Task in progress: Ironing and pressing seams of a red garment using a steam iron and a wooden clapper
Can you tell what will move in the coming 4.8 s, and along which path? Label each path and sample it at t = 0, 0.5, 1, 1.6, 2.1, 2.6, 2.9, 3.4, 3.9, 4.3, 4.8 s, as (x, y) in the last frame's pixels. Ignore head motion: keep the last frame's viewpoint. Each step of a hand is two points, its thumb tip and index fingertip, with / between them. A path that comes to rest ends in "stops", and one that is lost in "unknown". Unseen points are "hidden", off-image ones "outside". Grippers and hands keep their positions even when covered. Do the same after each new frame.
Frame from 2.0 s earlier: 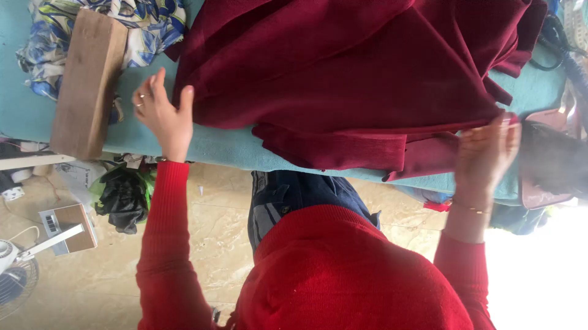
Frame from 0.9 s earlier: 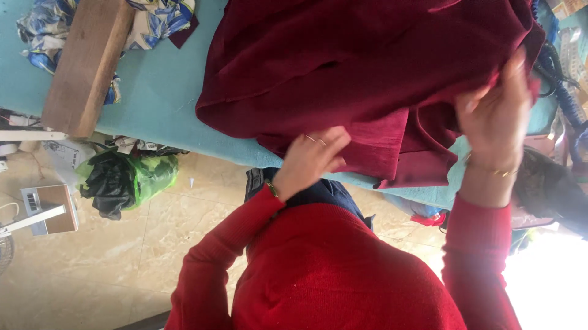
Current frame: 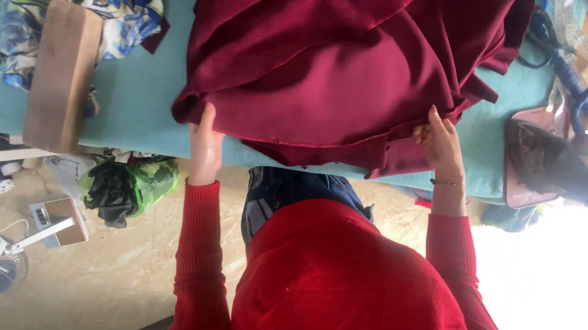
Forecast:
steam iron: (556, 163) (556, 163) (556, 163) (556, 163) (556, 163) (556, 163) (569, 162) (491, 171) (396, 154) (386, 158) (380, 160)
left hand: (210, 101)/(205, 98) (206, 119)/(187, 115) (302, 173)/(300, 144) (321, 168)/(312, 134) (332, 166)/(327, 134) (342, 163)/(330, 132) (338, 162)/(328, 133) (334, 159)/(327, 134) (330, 159)/(327, 134) (316, 158)/(307, 132) (309, 158)/(303, 134)
right hand: (432, 108)/(432, 123) (396, 150)/(409, 142) (320, 181)/(319, 148) (317, 169)/(318, 136) (360, 171)/(368, 141) (543, 131)/(558, 127) (576, 148)/(579, 137) (502, 165)/(513, 155) (395, 164)/(412, 141) (387, 170)/(404, 147) (381, 171)/(398, 150)

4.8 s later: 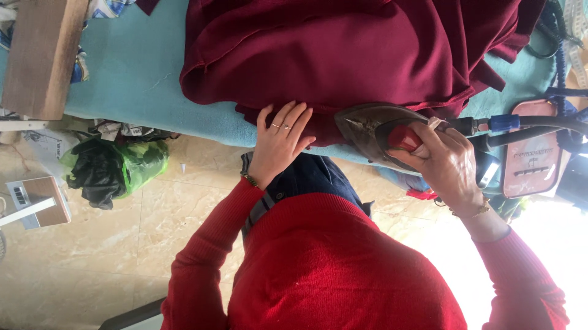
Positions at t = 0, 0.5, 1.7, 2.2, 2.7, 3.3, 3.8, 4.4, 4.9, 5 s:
steam iron: (395, 138) (373, 131) (404, 132) (428, 136) (473, 147) (551, 163) stops
wooden clapper block: (42, 55) (42, 55) hidden (294, 134) (288, 130) (292, 129) (371, 122) (306, 75) (84, 59) (82, 56)
left hand: (317, 135)/(312, 110) (253, 114)/(248, 81) unknown
right hand: (393, 150)/(412, 128) (367, 146)/(387, 121) (392, 147)/(418, 125) (420, 148)/(447, 123) (472, 154)/(492, 137) outside/(579, 141) (553, 118)/(553, 102) (370, 150)/(394, 125) (281, 175)/(280, 148) (284, 174)/(281, 150)

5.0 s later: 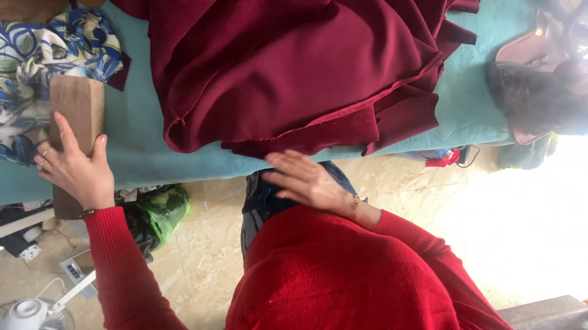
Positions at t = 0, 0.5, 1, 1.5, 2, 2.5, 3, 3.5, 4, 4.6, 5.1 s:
burgundy garment: (303, 69) (303, 69) (303, 69) (307, 55) (313, 40) (315, 39) (313, 42) (317, 42) (332, 42) outside (314, 26)
left hand: (102, 133)/(56, 114) (173, 129)/(139, 102) (301, 156)/(294, 126) (321, 142)/(319, 122) (297, 102)/(296, 104) (304, 90)/(303, 87) (320, 86)/(319, 84) (234, 98)/(230, 84) (286, 68)/(261, 47) (198, 23)/(205, 27) (184, 101)/(191, 93)
right hand: (277, 194)/(267, 174) (289, 153)/(302, 116) (331, 136)/(353, 97) (388, 95)/(390, 85) (399, 34)/(394, 31) (421, 53)/(420, 37) (378, 114)/(355, 107) (357, 64)/(328, 67) (408, 74)/(384, 70) outside outside

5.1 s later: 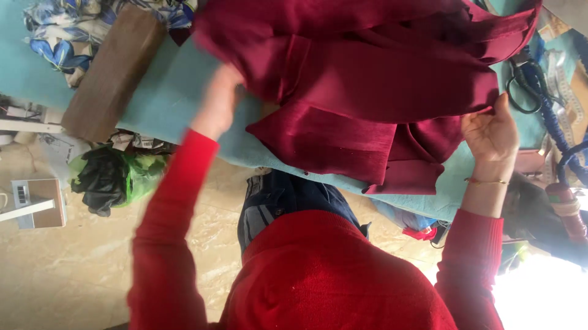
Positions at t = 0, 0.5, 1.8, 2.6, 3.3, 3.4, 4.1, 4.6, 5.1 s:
burgundy garment: (367, 64) (375, 61) (341, 72) (337, 91) (333, 93) stops
left hand: (235, 74)/(246, 69) (277, 101)/(268, 102) (194, 50)/(226, 41) (243, 115)/(253, 99) (209, 97)/(213, 89) (217, 104)/(217, 92) (318, 186)/(323, 157) (332, 172)/(332, 137) (335, 168)/(329, 134)
right hand: (507, 91)/(493, 85) (546, 69)/(527, 59) (480, 113)/(465, 103) (423, 145)/(421, 145) (391, 153)/(390, 161) (396, 158)/(394, 169) (334, 192)/(340, 158) (333, 179)/(345, 146) (327, 188)/(337, 160)

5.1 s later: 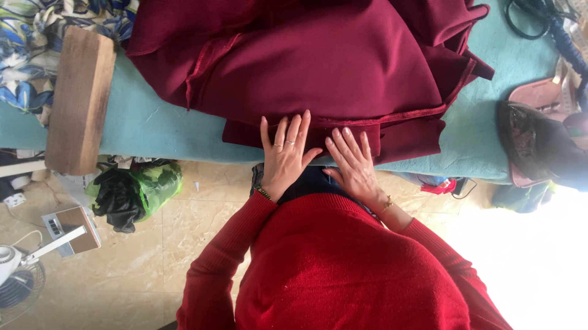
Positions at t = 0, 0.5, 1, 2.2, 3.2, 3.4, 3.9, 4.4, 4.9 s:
steam iron: (549, 145) (549, 145) (549, 145) (425, 156) (357, 145) (349, 145) (363, 146) (363, 145) (418, 153)
wooden clapper block: (81, 101) (81, 101) (81, 101) (81, 101) (81, 101) (81, 101) (78, 100) (211, 149) (246, 153)
left hand: (325, 148)/(310, 114) (328, 154)/(318, 121) (342, 153)/(334, 120) (335, 148)/(331, 123) (294, 155)/(297, 122) (244, 127)/(240, 97) (105, 75)/(51, 59) (246, 150)/(218, 117) (281, 152)/(272, 119)
right hand: (321, 171)/(326, 140) (328, 162)/(330, 128) (360, 155)/(366, 121) (425, 163)/(443, 147) (357, 156)/(374, 136) (347, 155)/(364, 133) (357, 154)/(378, 130) (354, 155)/(378, 130) (417, 161)/(440, 143)

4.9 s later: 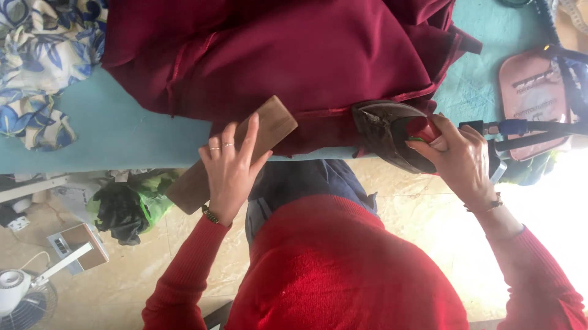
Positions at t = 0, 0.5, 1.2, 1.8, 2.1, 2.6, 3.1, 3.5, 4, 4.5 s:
burgundy garment: (285, 55) (285, 55) (285, 55) (285, 55) (285, 55) (285, 55) (285, 55) (288, 47) (289, 49) (286, 34)
steam iron: (409, 136) (377, 131) (439, 135) (549, 121) (557, 115) stops
wooden clapper block: (233, 154) (238, 153) (241, 154) (323, 155) (350, 117) (346, 111) (169, 115) (48, 144) (42, 130) (42, 130)
left hand: (269, 148)/(255, 116) (271, 147)/(255, 115) (270, 145)/(252, 116) (356, 166)/(365, 130) (378, 135)/(410, 100) (379, 134)/(405, 93) (214, 108)/(178, 64) (75, 115)/(14, 96) (178, 122)/(171, 97) (164, 69)/(169, 68)
right hand: (408, 143)/(430, 122) (371, 147)/(389, 120) (441, 139)/(459, 131) (579, 97)/(572, 105) outside/(585, 91) (563, 106)/(581, 72) (403, 111)/(384, 109) (386, 106)/(374, 107) (395, 83)/(386, 96) (405, 29)/(378, 47)

